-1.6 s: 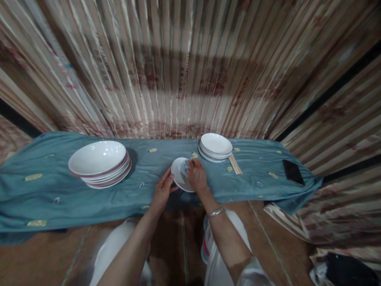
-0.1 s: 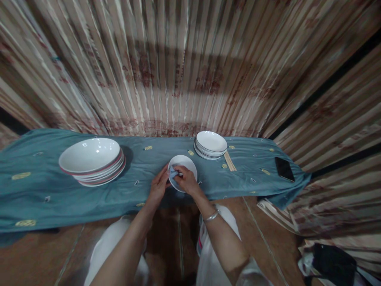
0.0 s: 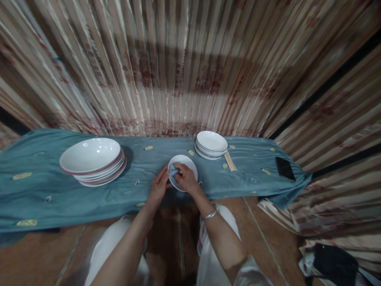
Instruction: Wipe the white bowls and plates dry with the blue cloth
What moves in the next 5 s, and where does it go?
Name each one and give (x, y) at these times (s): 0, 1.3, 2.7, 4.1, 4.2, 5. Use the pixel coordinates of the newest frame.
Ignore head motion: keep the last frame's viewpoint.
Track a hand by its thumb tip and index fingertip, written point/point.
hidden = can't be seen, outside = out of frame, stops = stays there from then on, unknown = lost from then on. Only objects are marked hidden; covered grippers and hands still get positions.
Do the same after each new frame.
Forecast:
light blue cloth: (174, 170) (182, 175) (178, 155) (193, 178) (192, 182) (175, 185)
right hand: (176, 174)/(171, 168) (185, 183)/(178, 180) (183, 160)/(179, 153) (198, 183)/(193, 179) (196, 186)/(190, 182) (176, 185)/(173, 182)

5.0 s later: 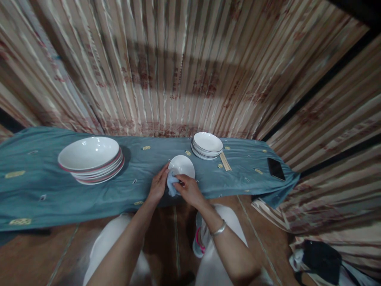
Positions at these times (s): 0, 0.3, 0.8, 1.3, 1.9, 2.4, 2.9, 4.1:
small white bowl with blue flower pattern: (181, 172) (181, 172) (181, 175) (181, 174) (181, 173) (180, 173) (181, 172) (189, 166)
light blue cloth: (172, 184) (172, 173) (177, 159) (185, 161) (188, 172) (187, 178) (176, 179) (202, 164)
right hand: (174, 183)/(170, 180) (174, 173)/(171, 166) (181, 159)/(177, 154) (190, 160)/(186, 156) (197, 170)/(193, 170) (196, 178)/(192, 172) (182, 184)/(177, 176) (194, 162)/(193, 159)

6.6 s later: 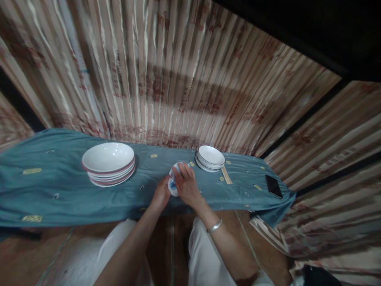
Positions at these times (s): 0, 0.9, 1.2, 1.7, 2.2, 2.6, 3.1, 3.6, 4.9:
small white bowl with blue flower pattern: (179, 180) (179, 178) (179, 181) (180, 178) (180, 179) (182, 178) (186, 184) (181, 189) (175, 183)
light blue cloth: (178, 168) (170, 174) (170, 170) (180, 169) (188, 169) (194, 169) (194, 171) (181, 170) (189, 177)
left hand: (171, 175)/(173, 175) (167, 173)/(169, 173) (170, 173)/(171, 174) (171, 174)/(171, 177) (170, 174)/(171, 174) (172, 174)/(175, 175) (175, 174)/(178, 177) (174, 176)/(174, 180) (164, 178)/(167, 173)
right hand: (176, 179)/(173, 168) (167, 180)/(164, 171) (171, 170)/(168, 165) (188, 163)/(183, 163) (193, 169)/(188, 169) (194, 165)/(191, 168) (191, 165)/(190, 170) (183, 168)/(178, 172) (188, 179)/(187, 173)

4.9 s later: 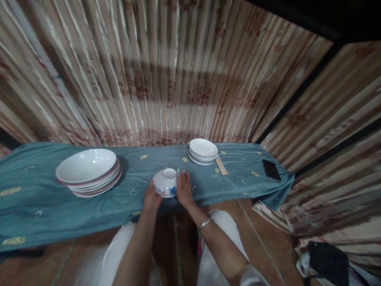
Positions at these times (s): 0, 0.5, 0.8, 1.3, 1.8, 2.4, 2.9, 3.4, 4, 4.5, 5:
light blue cloth: (181, 175) (180, 181) (177, 187) (163, 184) (150, 175) (162, 171) (179, 173) (183, 187) (170, 197) (167, 192) (162, 179)
left hand: (154, 179)/(158, 173) (154, 184)/(158, 177) (154, 185)/(158, 179) (154, 186)/(158, 182) (147, 185)/(157, 180) (155, 184)/(158, 179) (155, 184)/(157, 179) (155, 184)/(158, 178) (154, 184)/(159, 178) (161, 183)/(164, 183) (158, 183)/(162, 182)
right hand: (179, 177)/(179, 171) (175, 190)/(180, 178) (170, 202)/(174, 186) (161, 205)/(155, 192) (150, 191)/(149, 191) (160, 169)/(163, 174) (180, 172)/(178, 177) (187, 190)/(184, 182) (175, 202)/(173, 193) (170, 201)/(163, 192) (160, 196)/(154, 188)

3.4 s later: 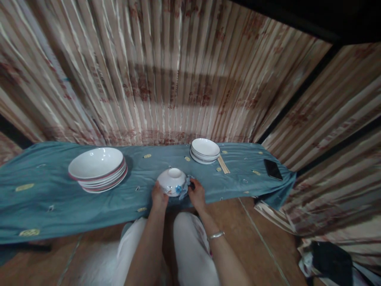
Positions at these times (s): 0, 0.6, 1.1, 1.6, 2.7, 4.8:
light blue cloth: (186, 185) (174, 194) (171, 189) (166, 176) hidden (166, 184)
left hand: (159, 181)/(161, 176) (159, 182)/(163, 176) (165, 180)/(168, 181) (162, 181)/(166, 180) (167, 181)/(169, 178) (164, 182)/(166, 179)
right hand: (190, 188)/(187, 179) (179, 199)/(176, 190) (174, 197)/(167, 189) (165, 193)/(159, 185) unknown

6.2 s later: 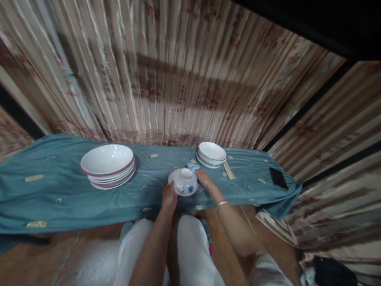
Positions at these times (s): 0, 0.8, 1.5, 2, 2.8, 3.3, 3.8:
light blue cloth: hidden (193, 171) (183, 179) (184, 176) (171, 171) (191, 169) (185, 191)

